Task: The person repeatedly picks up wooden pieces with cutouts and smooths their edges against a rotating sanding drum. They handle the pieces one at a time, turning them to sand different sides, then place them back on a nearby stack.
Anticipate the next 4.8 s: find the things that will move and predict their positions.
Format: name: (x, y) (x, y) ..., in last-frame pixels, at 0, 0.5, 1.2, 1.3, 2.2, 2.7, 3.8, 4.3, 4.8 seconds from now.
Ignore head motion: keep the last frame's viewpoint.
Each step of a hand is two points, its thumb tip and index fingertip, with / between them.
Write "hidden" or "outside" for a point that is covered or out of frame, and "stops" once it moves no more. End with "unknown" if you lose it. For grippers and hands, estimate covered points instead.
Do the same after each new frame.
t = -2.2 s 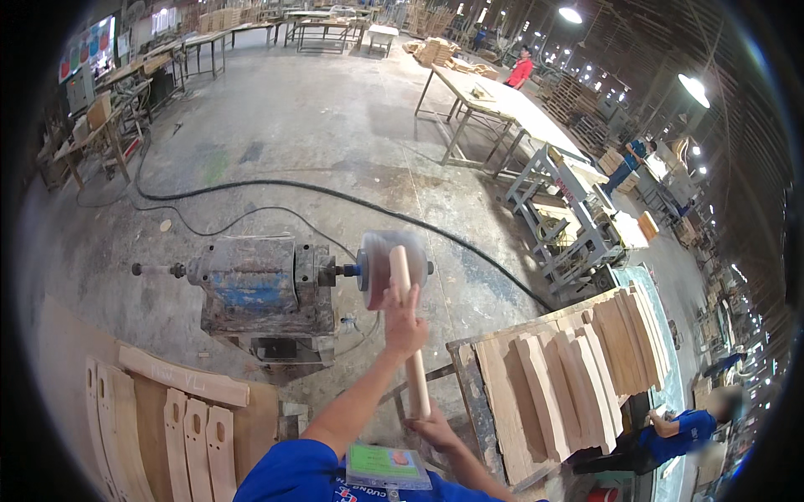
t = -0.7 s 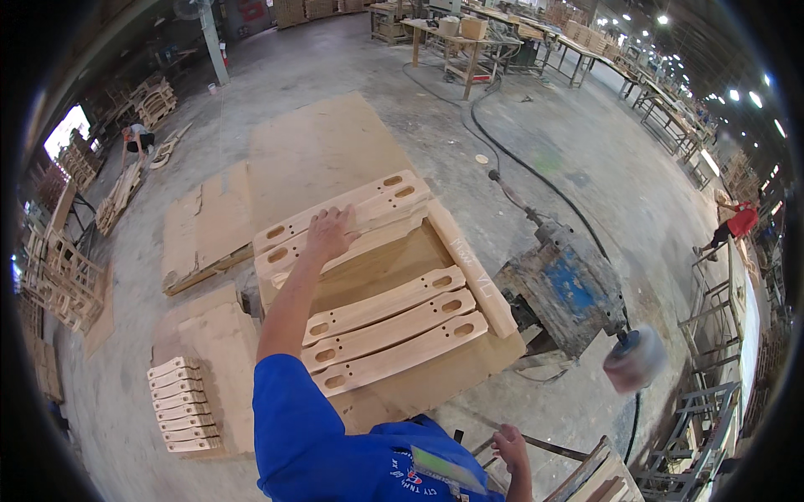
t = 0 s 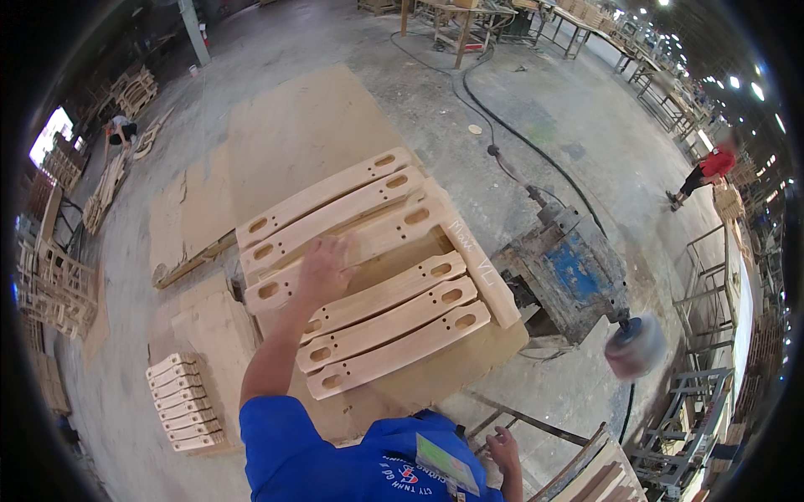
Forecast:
curved wooden piece with oval cutouts: (344, 252) (348, 254) (347, 228) stops
curved wooden piece with oval cutouts: (584, 501) (584, 501) (584, 501) (584, 501) outside (565, 490) (608, 392) (627, 377) (629, 372)
left hand: (355, 267)/(352, 232) (360, 266)/(353, 246) (334, 248)/(336, 225) (318, 262)/(319, 237) (524, 354)/(529, 343) (571, 493)/(567, 482) (604, 414)/(624, 390) (625, 394)/(636, 372) (638, 384)/(648, 368)
right hand: (485, 437)/(495, 427) (484, 426)/(493, 415) (485, 430)/(493, 426) (482, 435)/(490, 431) outside outside/(535, 500) (572, 440)/(563, 425) (585, 427)/(616, 409) (613, 417)/(601, 400)

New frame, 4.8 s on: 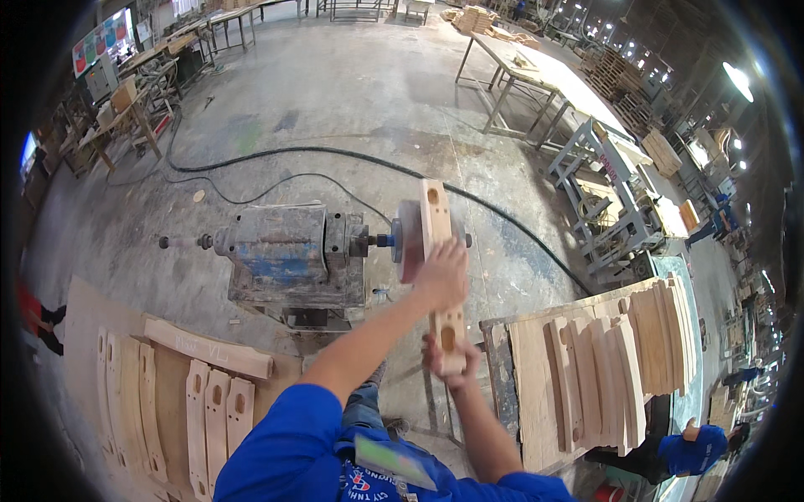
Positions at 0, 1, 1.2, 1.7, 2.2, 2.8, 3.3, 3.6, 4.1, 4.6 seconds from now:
curved wooden piece with oval cutouts: (442, 276) (455, 244) (444, 263) (443, 259) (447, 310) (445, 320) (458, 332) (498, 303) (456, 301) (445, 288)
left hand: (465, 277)/(462, 250) (470, 261)/(449, 224) (464, 285)/(449, 247) (458, 275)/(441, 244) (465, 301)/(461, 262) (459, 308)/(456, 267) (477, 310)/(462, 291) (509, 320)/(512, 291) (482, 341)/(495, 307) (450, 294)/(442, 288)
right hand: (461, 340)/(433, 336) (451, 315)/(446, 305) (444, 342)/(436, 335) (460, 347)/(471, 308) (452, 406)/(458, 375) (442, 418)/(456, 386) (444, 430)/(473, 393) (507, 378)/(549, 342) (477, 398)/(452, 374) (435, 394)/(454, 362)

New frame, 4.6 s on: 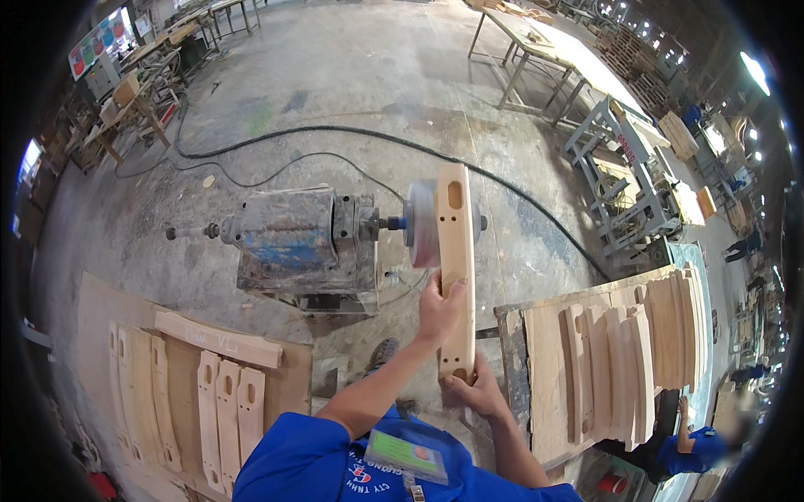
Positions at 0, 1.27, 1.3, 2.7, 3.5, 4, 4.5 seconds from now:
curved wooden piece with oval cutouts: (456, 274) (466, 314) (464, 320) (458, 323) (480, 292) (460, 278) (444, 237)
left hand: (461, 279)/(453, 271) (488, 323)/(490, 290) (490, 333)/(491, 300) (478, 328)/(469, 286) (484, 267)/(485, 264) (476, 295)/(460, 255) (459, 248)/(435, 215)
right hand: (445, 383)/(465, 348) (482, 388)/(446, 366) (483, 400)/(447, 375) (467, 401)/(443, 385) (463, 391)/(462, 368) (448, 363)/(445, 356) (462, 324)/(473, 282)

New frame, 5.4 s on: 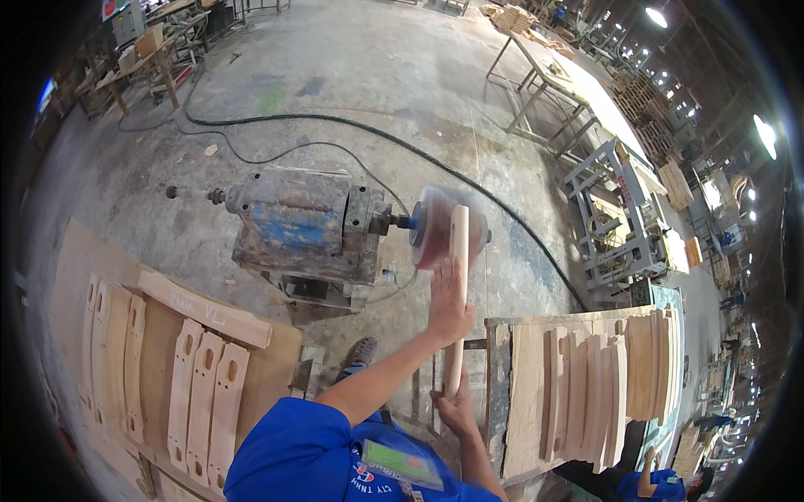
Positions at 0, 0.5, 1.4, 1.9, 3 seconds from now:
curved wooden piece with oval cutouts: (456, 302) (454, 308) (266, 349) (210, 416) (152, 372)
left hand: (465, 300)/(456, 255) (469, 301)/(457, 255) (270, 376)/(232, 341) (237, 445)/(204, 408) (163, 403)/(153, 366)
right hand: (429, 397)/(453, 367) (433, 399)/(447, 373) (316, 442)/(302, 398) (196, 361)/(179, 308) (251, 440)/(227, 394)

